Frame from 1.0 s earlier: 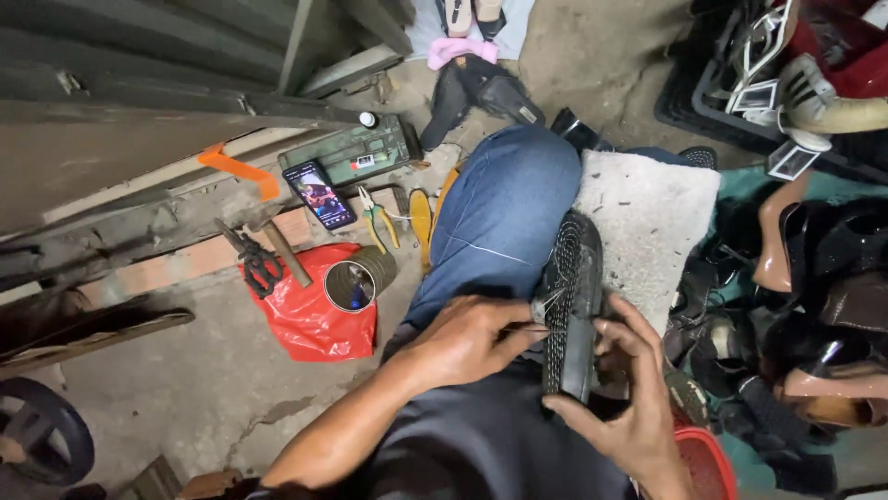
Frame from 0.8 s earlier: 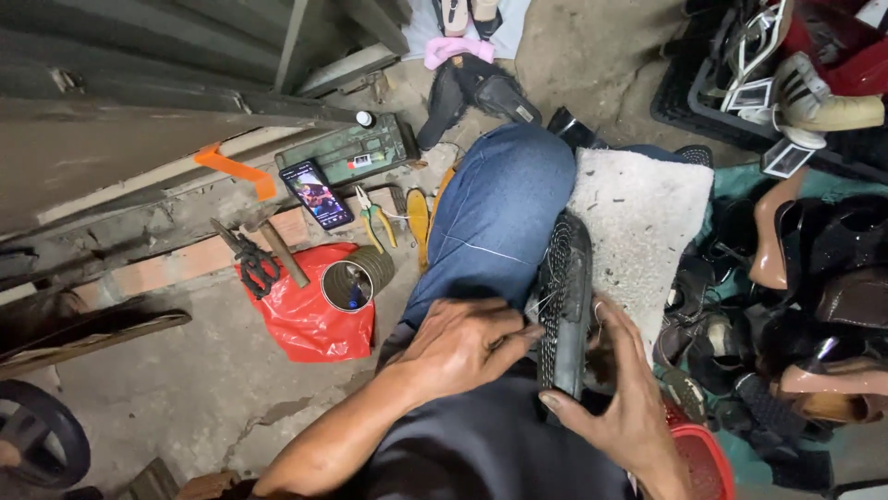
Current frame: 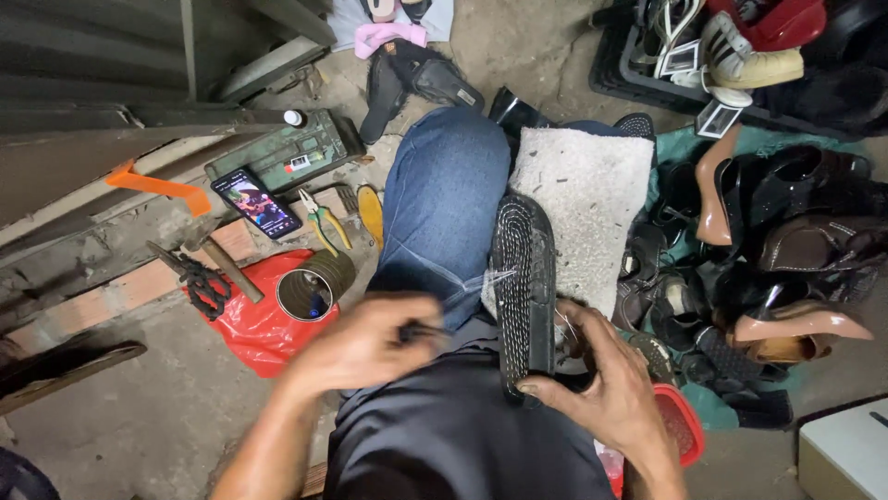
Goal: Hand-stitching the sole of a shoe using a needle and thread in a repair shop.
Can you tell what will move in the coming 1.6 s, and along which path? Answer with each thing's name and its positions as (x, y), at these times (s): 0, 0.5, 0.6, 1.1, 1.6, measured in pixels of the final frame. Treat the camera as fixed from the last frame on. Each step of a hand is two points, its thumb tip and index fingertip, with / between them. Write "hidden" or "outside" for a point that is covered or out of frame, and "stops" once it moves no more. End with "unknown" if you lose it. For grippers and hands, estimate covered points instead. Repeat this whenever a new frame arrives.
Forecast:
stitching awl: (415, 332) (227, 276) (293, 277) (492, 284) hidden
white thread: (479, 282) (437, 270) (439, 270) (414, 273) (581, 313)
left hand: (432, 346)/(427, 345) (231, 280)/(218, 262) (302, 263)/(293, 258) (471, 311)/(486, 304) (484, 313)/(509, 279)
right hand: (525, 383)/(558, 305) (643, 301)/(663, 290) (619, 300)/(648, 278) (587, 312)/(574, 322) (636, 310)/(625, 332)

